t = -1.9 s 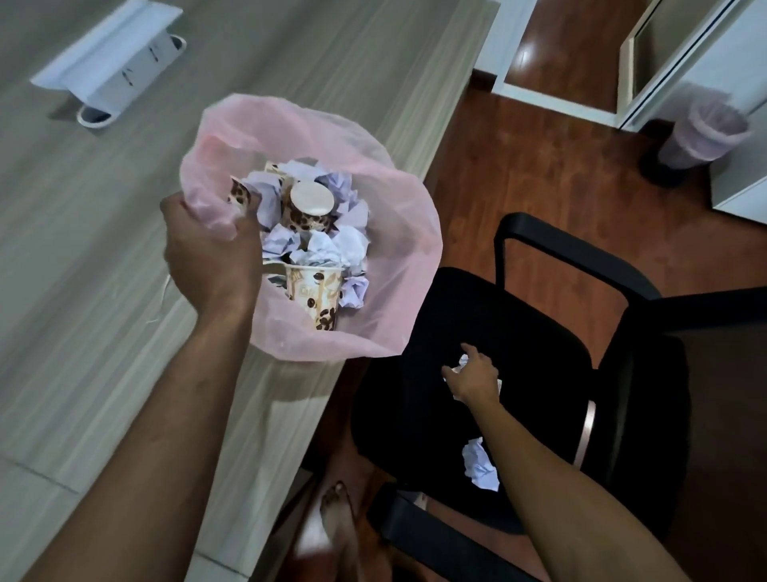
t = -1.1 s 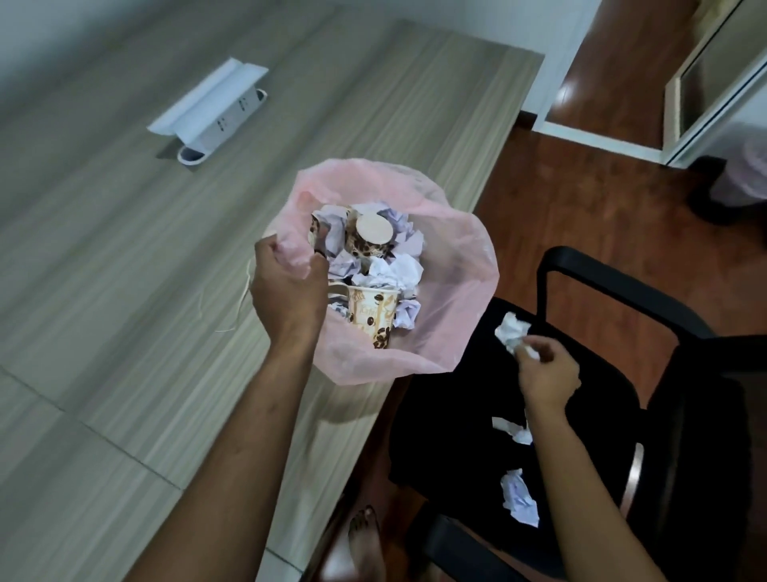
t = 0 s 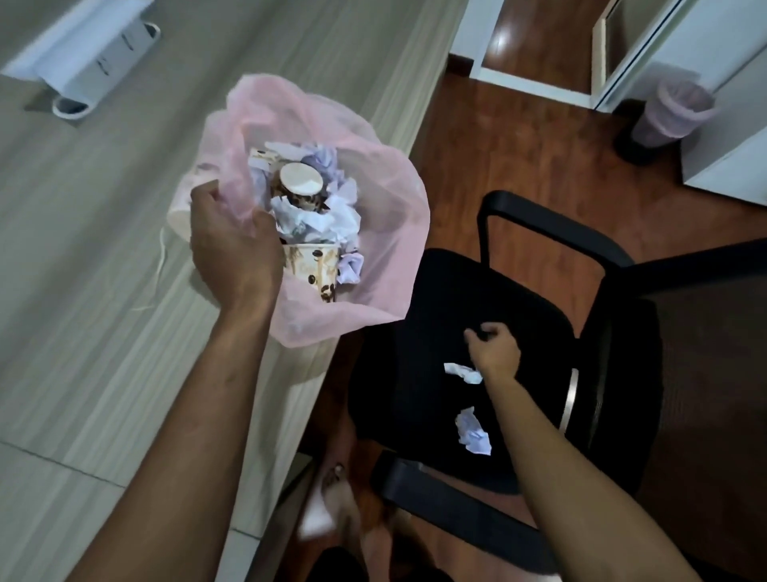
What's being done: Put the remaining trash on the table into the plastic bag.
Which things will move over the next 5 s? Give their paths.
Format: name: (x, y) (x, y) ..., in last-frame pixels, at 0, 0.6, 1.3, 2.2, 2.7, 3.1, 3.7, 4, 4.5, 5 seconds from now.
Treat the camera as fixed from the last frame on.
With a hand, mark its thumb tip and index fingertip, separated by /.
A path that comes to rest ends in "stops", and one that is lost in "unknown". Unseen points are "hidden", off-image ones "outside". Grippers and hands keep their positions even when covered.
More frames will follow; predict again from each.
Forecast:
pink plastic bag: (306, 214) (309, 204) (314, 206) (312, 204) (317, 218) (310, 216) (256, 225) (158, 222) (169, 245) (169, 245)
crumpled white paper: (463, 373) (460, 348) (248, 147) (279, 180) (274, 173) (252, 170) hidden hidden hidden hidden
crumpled lavender-white paper: (473, 432) (473, 432) hidden (458, 438) (456, 365) (398, 138) (241, 184) (145, 172) (162, 200) (162, 200)
left hand: (250, 204)/(225, 189) (245, 208)/(223, 190) (208, 159)/(193, 154) (260, 216)/(239, 197) (254, 218)/(230, 197) (216, 189)/(197, 174) (66, 179)/(91, 202) outside (31, 119)/outside (590, 110)/(503, 53)
right hand: (467, 330)/(481, 330) (450, 355)/(455, 351) (273, 195)/(293, 137) (459, 426)/(467, 404) (456, 353)/(463, 352) (387, 113)/(418, 120) (388, 188)/(383, 186) (314, 137)/(304, 139) (315, 150)/(338, 141) (749, 124)/(737, 133)

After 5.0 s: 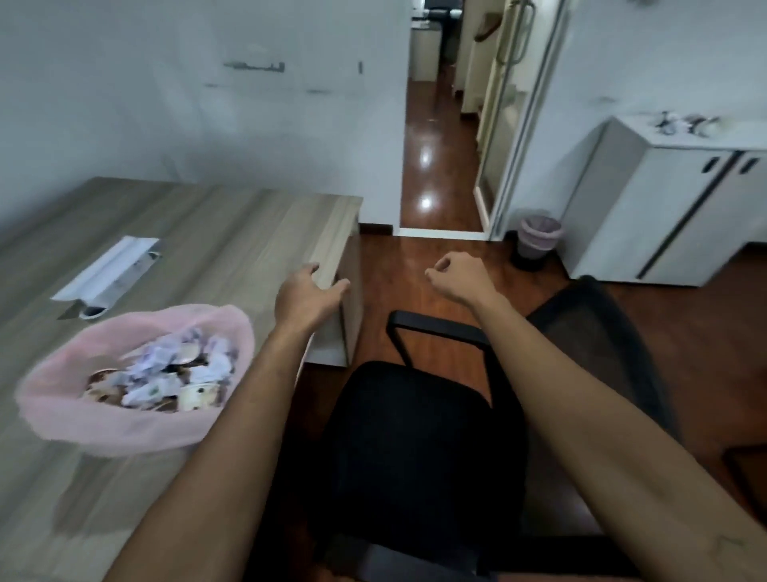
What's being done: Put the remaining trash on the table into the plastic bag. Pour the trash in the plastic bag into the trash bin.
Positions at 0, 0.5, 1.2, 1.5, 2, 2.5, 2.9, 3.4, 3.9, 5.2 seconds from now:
pink plastic bag: (141, 379) (141, 379) (141, 379) (141, 379) (141, 379) (141, 379) (141, 379) (169, 381) (179, 355) (584, 154)
black office chair: (479, 438) (475, 435) (456, 432) (429, 423) (379, 385) (370, 370) (359, 380) (359, 380) (359, 380) hidden
crumpled lavender-white paper: (156, 354) (156, 354) (156, 354) (156, 354) (156, 354) (156, 354) (156, 354) (151, 360) (166, 342) hidden
left hand: (346, 280)/(317, 263) (678, 413)/(577, 377) (661, 486)/(578, 403) (583, 469)/(521, 392) (436, 425)/(408, 363) (415, 400)/(387, 344) (329, 354)/(312, 352) (68, 374)/(15, 379) (41, 345)/(48, 357) (504, 89)/(509, 95)
right hand: (427, 270)/(433, 272) (611, 332)/(635, 307) (588, 331)/(599, 304) (529, 323)/(539, 296) (430, 299)/(444, 274) (403, 281)/(418, 259) (354, 300)/(369, 276) (230, 335)/(261, 321) (254, 302)/(260, 304) (710, 119)/(702, 127)

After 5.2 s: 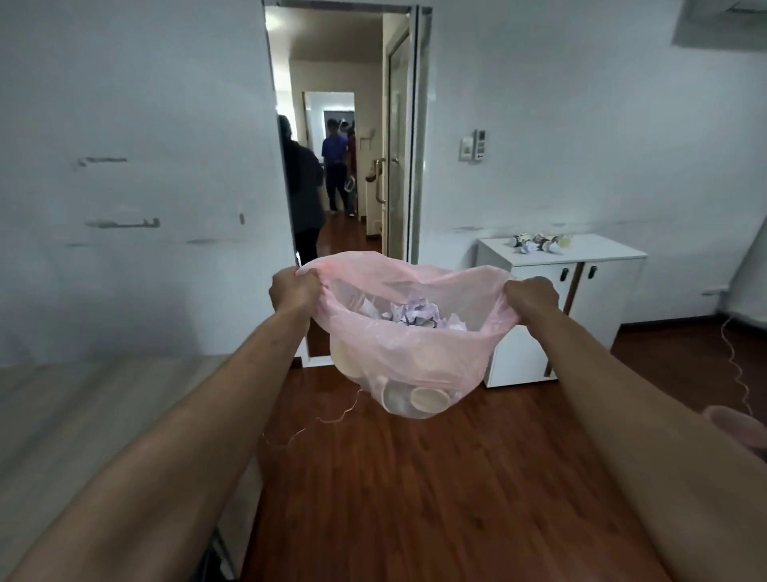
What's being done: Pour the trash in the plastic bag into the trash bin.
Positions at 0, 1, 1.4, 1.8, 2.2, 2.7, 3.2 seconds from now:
pink plastic bag: (407, 334) (508, 246) (530, 229) (526, 229) (519, 229) (517, 237) (517, 241)
left hand: (306, 279)/(317, 282) (466, 213)/(464, 218) (489, 207)/(492, 208) (491, 211)/(493, 212) (489, 217)/(491, 220) stops
right hand: (512, 292)/(510, 297) (566, 230)/(565, 233) (574, 212)/(574, 214) (560, 214)/(559, 216) (548, 216)/(547, 219) (546, 216)/(543, 224) (532, 228)/(529, 224)

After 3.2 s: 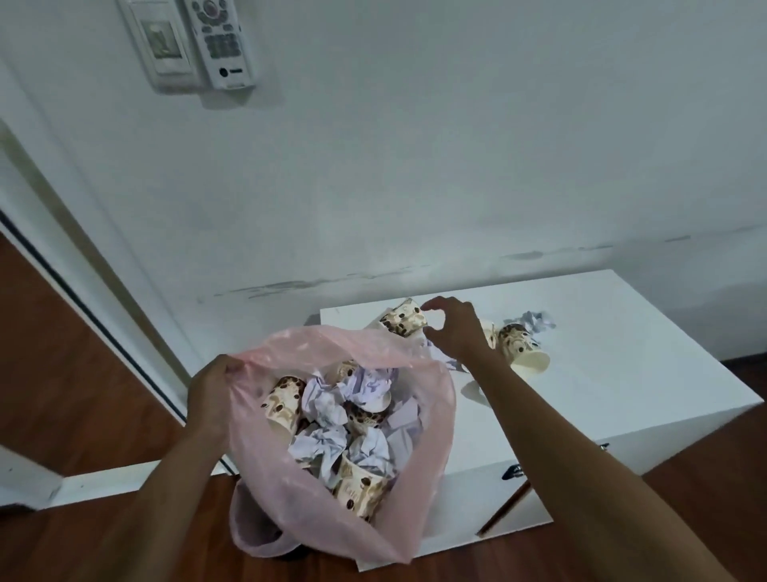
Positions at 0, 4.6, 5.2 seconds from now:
pink plastic bag: (342, 438) (357, 392) (362, 388)
coffee-bean patterned paper cup: (403, 319) (320, 410) (327, 402)
crumpled lavender-white paper: (441, 353) hidden (361, 368)
left hand: (246, 360)/(246, 369) (276, 301)/(286, 296) (292, 284)/(303, 284)
right hand: (427, 330)/(424, 311) (445, 337)/(448, 344) (376, 363)/(363, 346)

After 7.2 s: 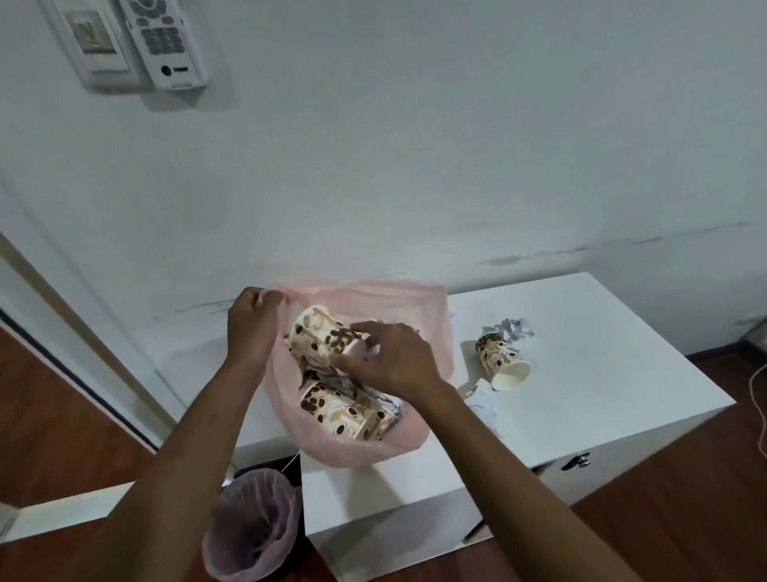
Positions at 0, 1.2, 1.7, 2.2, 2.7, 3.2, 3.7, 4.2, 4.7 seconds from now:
coffee-bean patterned paper cup: (324, 337) (316, 362) (311, 366) (303, 364) (314, 355) (336, 344) stops
crumpled white paper: (482, 404) (471, 399) (480, 352) (373, 386) (369, 380) (390, 381) (392, 381) hidden hidden
crumpled lavender-white paper: hidden hidden hidden hidden hidden (448, 316) (447, 306) (399, 279) (364, 329)
left hand: (276, 295)/(279, 300) (282, 300)/(285, 304) (283, 301)/(287, 306) (277, 298)/(278, 304) (283, 298)/(287, 298) (291, 295)/(295, 300) (282, 292)/(281, 297) (291, 284)/(292, 292) (303, 283)/(303, 293)
right hand: (331, 356)/(353, 323) (456, 407)/(476, 394) (476, 365)/(494, 350) (382, 379)/(379, 364) (440, 313)/(445, 307) (441, 325)/(444, 315) (439, 309)/(436, 307) (386, 292)/(401, 271) (376, 324)/(372, 303)

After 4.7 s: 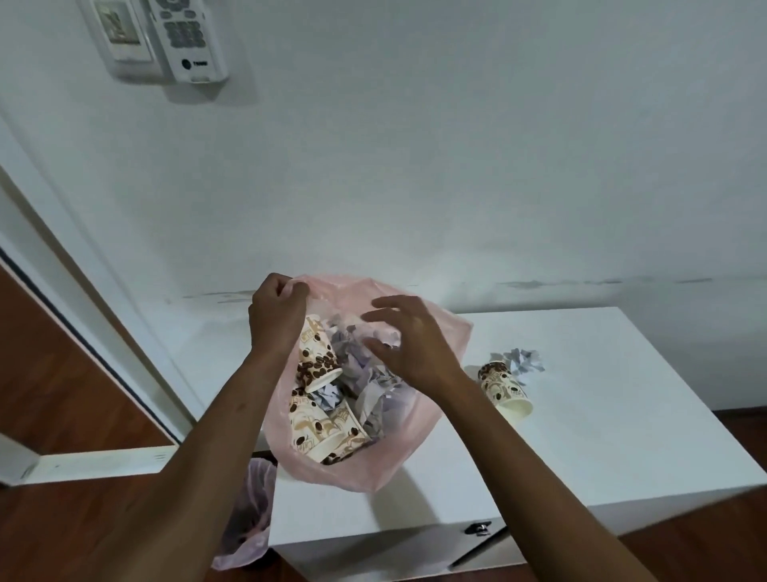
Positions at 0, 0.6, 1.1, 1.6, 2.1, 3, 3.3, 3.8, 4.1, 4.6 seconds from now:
pink plastic bag: (360, 382) (372, 380) (374, 380) (363, 378) (365, 370) (380, 368) (380, 367) (377, 368) (368, 369) (372, 371)
coffee-bean patterned paper cup: (316, 354) (328, 350) (330, 349) (328, 346) (330, 343) (340, 337) (339, 336) (337, 336) (333, 337) (322, 358)
coffee-bean patterned paper cup: (506, 391) (498, 389) (503, 384) (401, 317) (364, 317) (401, 311) (403, 310) (400, 309) (394, 312) (408, 324)
crumpled lavender-white paper: (357, 342) (375, 343) (374, 344) hidden hidden hidden hidden hidden hidden hidden
crumpled white paper: (521, 361) (521, 361) (521, 361) (521, 361) (521, 361) (507, 363) (510, 338) (384, 352) (382, 365) (377, 369)
left hand: (300, 288)/(299, 297) (316, 288)/(317, 292) (320, 286)/(320, 291) (308, 275)/(307, 282) (309, 277)/(307, 281) (332, 270)/(332, 274) (331, 266)/(332, 271) (327, 267)/(327, 272) (318, 265)/(317, 270) (294, 303)/(281, 300)
right hand: (367, 339)/(366, 317) (485, 415)/(517, 389) (484, 387)/(520, 388) (403, 355)/(437, 302) (369, 327)/(398, 309) (500, 377)/(506, 362) (498, 337)/(506, 337) (367, 356)/(374, 346) (413, 332)/(415, 311) (488, 317)/(495, 324)

